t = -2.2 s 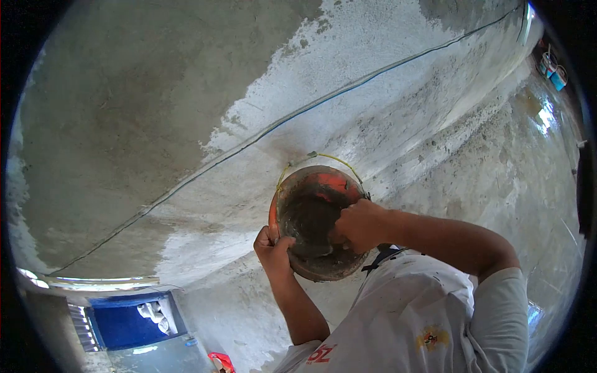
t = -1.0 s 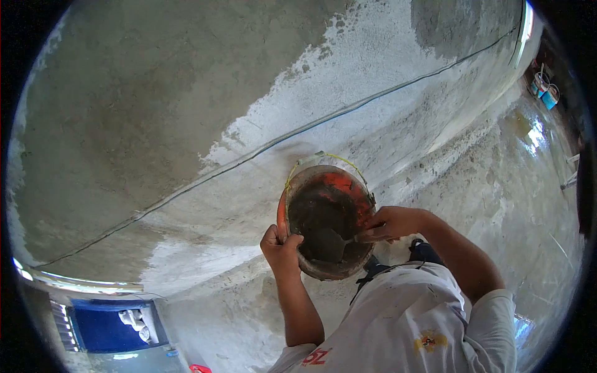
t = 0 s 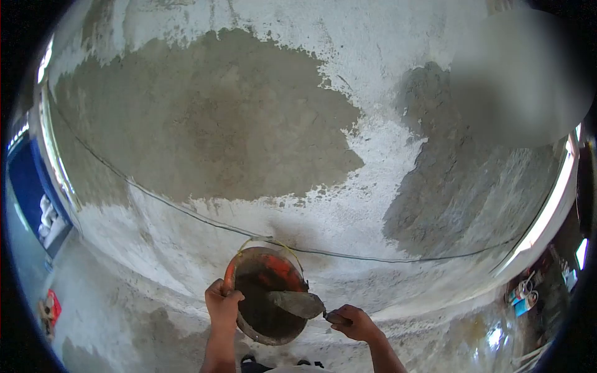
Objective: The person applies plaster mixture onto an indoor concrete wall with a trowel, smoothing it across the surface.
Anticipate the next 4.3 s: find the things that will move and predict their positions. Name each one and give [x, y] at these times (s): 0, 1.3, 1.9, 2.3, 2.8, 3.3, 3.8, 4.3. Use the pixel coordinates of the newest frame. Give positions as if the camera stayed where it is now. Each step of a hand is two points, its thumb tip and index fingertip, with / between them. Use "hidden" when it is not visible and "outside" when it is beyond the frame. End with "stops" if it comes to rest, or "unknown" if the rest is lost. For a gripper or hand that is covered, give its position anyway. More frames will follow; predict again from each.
orange plaster bucket: [266, 295] [274, 291] [258, 295] [255, 299] [263, 303] [260, 301] [270, 303] [288, 302]
metal trowel: [307, 307] [370, 163] [365, 156] [371, 168] [364, 183] [365, 215] [335, 202] [352, 173]
left hand: [240, 295]/[227, 297] [248, 286]/[237, 285] [233, 292]/[221, 293] [230, 299]/[218, 298] [233, 300]/[223, 296] [229, 300]/[220, 297] [239, 299]/[231, 297] [261, 302]/[252, 300]
right hand: [333, 326]/[332, 315] [388, 204]/[381, 208] [384, 197]/[370, 204] [386, 209]/[375, 215] [379, 220]/[376, 232] [377, 245]/[369, 255] [354, 227]/[350, 237] [366, 198]/[365, 209]

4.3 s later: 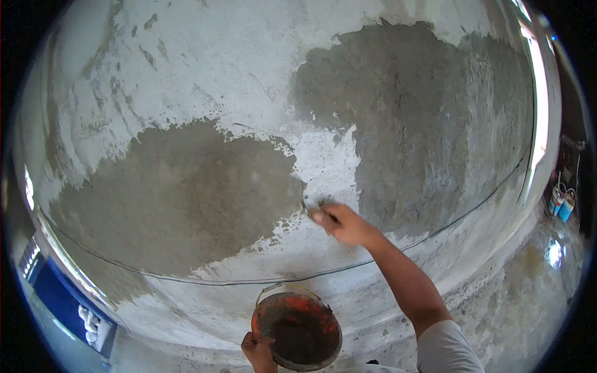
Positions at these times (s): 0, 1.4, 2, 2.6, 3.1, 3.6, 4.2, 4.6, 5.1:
orange plaster bucket: [297, 331] [268, 347] [219, 353] [211, 346] [230, 344] [245, 343] [239, 335] [218, 330] [219, 317]
metal trowel: [296, 199] [295, 342] [274, 359] outside [244, 349] [253, 362] [260, 346] [257, 337] hidden
left hand: [271, 338]/[263, 339] [244, 354]/[234, 356] [198, 352]/[191, 351] [196, 348]/[187, 348] [210, 347]/[202, 346] [228, 344]/[217, 343] [222, 343]/[212, 345] [206, 339]/[197, 341] [210, 339]/[203, 340]
right hand: [317, 216]/[327, 224] [325, 354]/[320, 343] [301, 364]/[297, 359] outside [267, 357]/[267, 349] [276, 360]/[276, 357] [282, 362]/[284, 352] [274, 362]/[279, 350] [273, 363]/[278, 353]

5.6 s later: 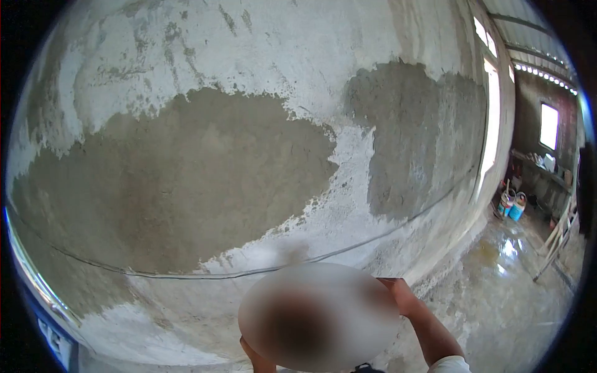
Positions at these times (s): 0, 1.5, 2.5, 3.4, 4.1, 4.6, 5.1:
orange plaster bucket: hidden [301, 327] [306, 324] [328, 315] [346, 302] [320, 312] [260, 345]
metal trowel: hidden [316, 149] [340, 126] [343, 156] [379, 276] [358, 299] [302, 340]
left hand: [269, 334]/[260, 337] [279, 336]/[269, 342] [282, 335]/[273, 342] [306, 327]/[299, 328] [330, 318]/[328, 321] [300, 332]/[302, 336] [241, 362]/[242, 367]
right hand: [364, 302]/[366, 285] [341, 171]/[341, 187] [352, 152]/[347, 168] [360, 183]/[359, 191] [401, 292]/[400, 292] [380, 315]/[382, 309] [325, 354]/[329, 347]

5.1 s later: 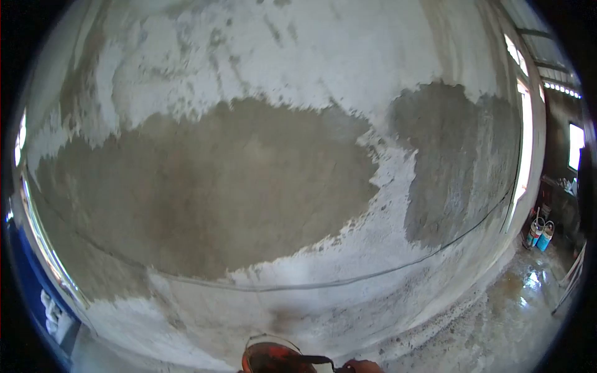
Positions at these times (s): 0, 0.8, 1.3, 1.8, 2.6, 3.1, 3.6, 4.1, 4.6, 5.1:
orange plaster bucket: [275, 360] [259, 370] [272, 369] [273, 360] [353, 332] [355, 332] [331, 344] [325, 346] [340, 339] [344, 335]
metal trowel: [319, 360] outside outside [309, 354] [395, 182] [399, 193] [372, 184] [391, 202] [367, 198] [387, 185]
left hand: outside outside outside [249, 366]/[238, 369] [324, 341]/[316, 347] [330, 345]/[320, 349] [306, 356]/[295, 360] [301, 358]/[289, 359] [308, 349]/[307, 355] [320, 347]/[311, 352]
right hand: outside/[344, 370] [309, 372]/[304, 365] outside [341, 363]/[339, 354] [413, 222]/[411, 212] [415, 216]/[407, 223] [395, 206]/[385, 218] [411, 219]/[406, 232] [394, 209]/[393, 223] [408, 206]/[410, 219]

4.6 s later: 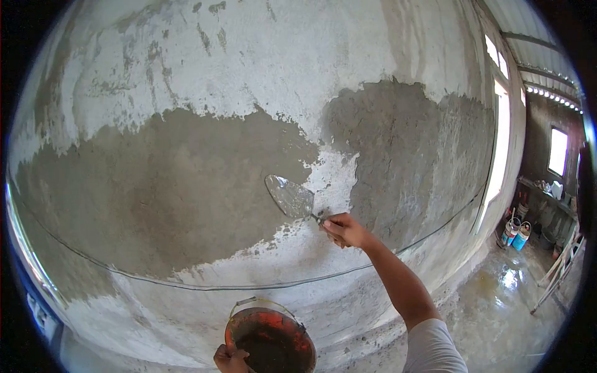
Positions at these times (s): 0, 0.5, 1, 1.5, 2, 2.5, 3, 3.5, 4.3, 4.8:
orange plaster bucket: [271, 343] [276, 339] [297, 335] [311, 336] [318, 335] [305, 346] [244, 370] outside outside [323, 336]
metal trowel: [298, 204] [324, 191] [312, 158] [330, 190] [348, 241] [333, 337] [279, 370] outside outside [351, 301]
left hand: [239, 350]/[239, 355] [253, 349]/[243, 353] [272, 345]/[266, 350] [286, 345]/[282, 349] [294, 347]/[287, 353] [281, 355]/[274, 359] outside outside outside [290, 347]/[281, 348]
right hand: [326, 217]/[327, 231] [345, 213]/[348, 227] [339, 187]/[338, 202] [354, 214]/[356, 220] [373, 267]/[375, 275] [364, 346]/[364, 339] [318, 372]/[314, 366] outside outside [380, 312]/[377, 300]

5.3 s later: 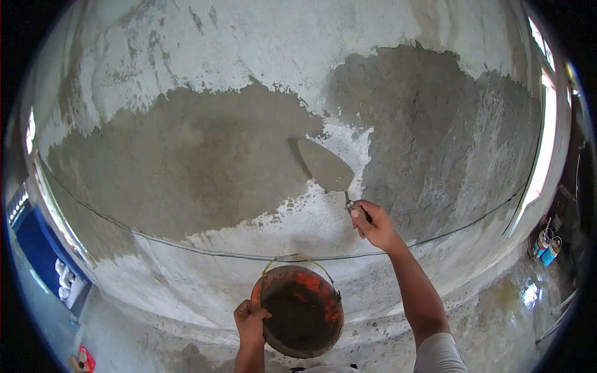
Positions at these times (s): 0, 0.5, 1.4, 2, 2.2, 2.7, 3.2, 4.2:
orange plaster bucket: [298, 311] [266, 313] [264, 313] [263, 317] [262, 320] [271, 322] [269, 341] [211, 352]
metal trowel: [334, 175] [340, 194] [324, 200] [343, 219] [342, 184] [343, 262] [305, 338] [218, 362]
left hand: [267, 313]/[260, 312] [239, 317]/[229, 318] [235, 314]/[226, 316] [237, 319]/[228, 319] [236, 321]/[228, 321] [241, 329]/[232, 330] [243, 340]/[235, 341] [191, 351]/[183, 347]
right hand: [353, 213]/[352, 214] [354, 224]/[347, 235] [346, 221]/[349, 233] [356, 244]/[350, 254] [354, 218]/[344, 229] [348, 293]/[345, 301] [332, 354]/[338, 349] [241, 368]/[241, 366]

